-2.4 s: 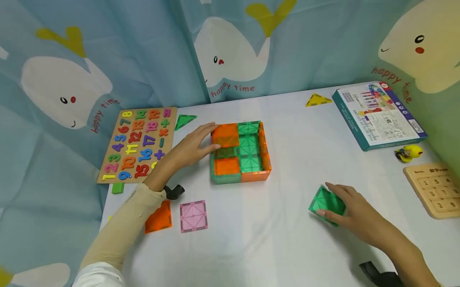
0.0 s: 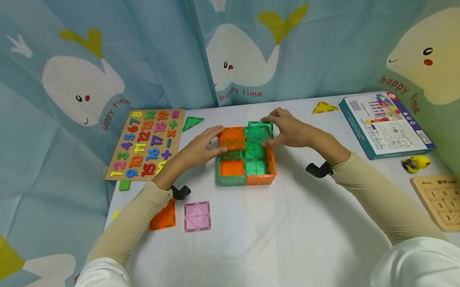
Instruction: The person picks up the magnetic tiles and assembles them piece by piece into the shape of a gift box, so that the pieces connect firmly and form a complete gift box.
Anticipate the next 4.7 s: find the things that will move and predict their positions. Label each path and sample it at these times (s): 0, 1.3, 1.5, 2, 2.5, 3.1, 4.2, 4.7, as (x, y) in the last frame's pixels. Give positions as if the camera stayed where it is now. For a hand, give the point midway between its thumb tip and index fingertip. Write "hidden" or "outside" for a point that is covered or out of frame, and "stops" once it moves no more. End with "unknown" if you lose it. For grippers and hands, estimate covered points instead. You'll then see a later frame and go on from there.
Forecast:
pink square magnetic tile: (198, 216) (198, 216) (197, 214) (196, 213) (212, 171) (233, 162) stops
left hand: (235, 138) (206, 201) (212, 214) (207, 213) (221, 173) (242, 164) (227, 158) (227, 156)

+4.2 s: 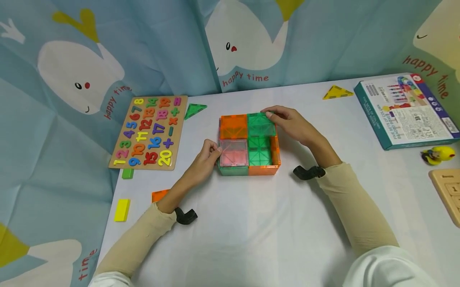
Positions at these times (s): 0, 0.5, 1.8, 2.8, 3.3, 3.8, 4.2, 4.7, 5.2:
left hand: (229, 149) (229, 147) (259, 159) (261, 158) (260, 158) (238, 153) (236, 155) stops
right hand: (274, 113) (274, 114) (274, 114) (274, 114) (274, 114) (270, 113) (249, 120) (252, 135) (247, 148)

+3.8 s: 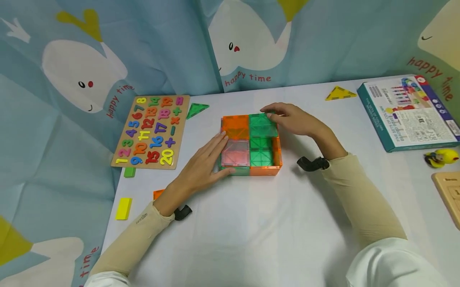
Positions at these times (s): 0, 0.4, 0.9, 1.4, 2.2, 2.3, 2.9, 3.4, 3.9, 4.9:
left hand: (240, 154) (238, 155) (238, 156) (238, 157) (235, 157) (235, 158) (230, 150) stops
right hand: (272, 114) (251, 120) (254, 136) (248, 149) (249, 155) stops

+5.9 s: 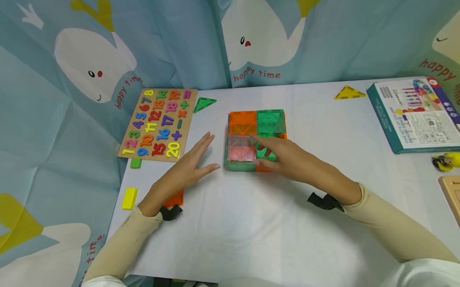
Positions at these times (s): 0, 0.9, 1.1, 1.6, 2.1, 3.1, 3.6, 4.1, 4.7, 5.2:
orange square magnetic tile: (174, 198) (170, 195) (174, 194) (219, 185) (257, 159) (271, 149) stops
green triangular magnetic tile: (203, 103) (203, 103) (203, 103) (203, 103) (203, 103) (203, 103) (203, 103) (206, 104) (205, 111) (225, 124)
yellow triangular magnetic tile: (349, 93) (349, 93) (349, 93) (349, 93) (349, 93) (349, 93) (349, 93) (347, 93) (340, 105) (306, 115)
left hand: (225, 153) (185, 193) (189, 193) (231, 184) (269, 159) (247, 150) (220, 119) (214, 101) (215, 109) (238, 125)
right hand: (262, 150) (276, 149) (275, 149) (257, 173) (278, 159) (289, 151) (322, 119) (360, 90) (355, 105) (314, 114)

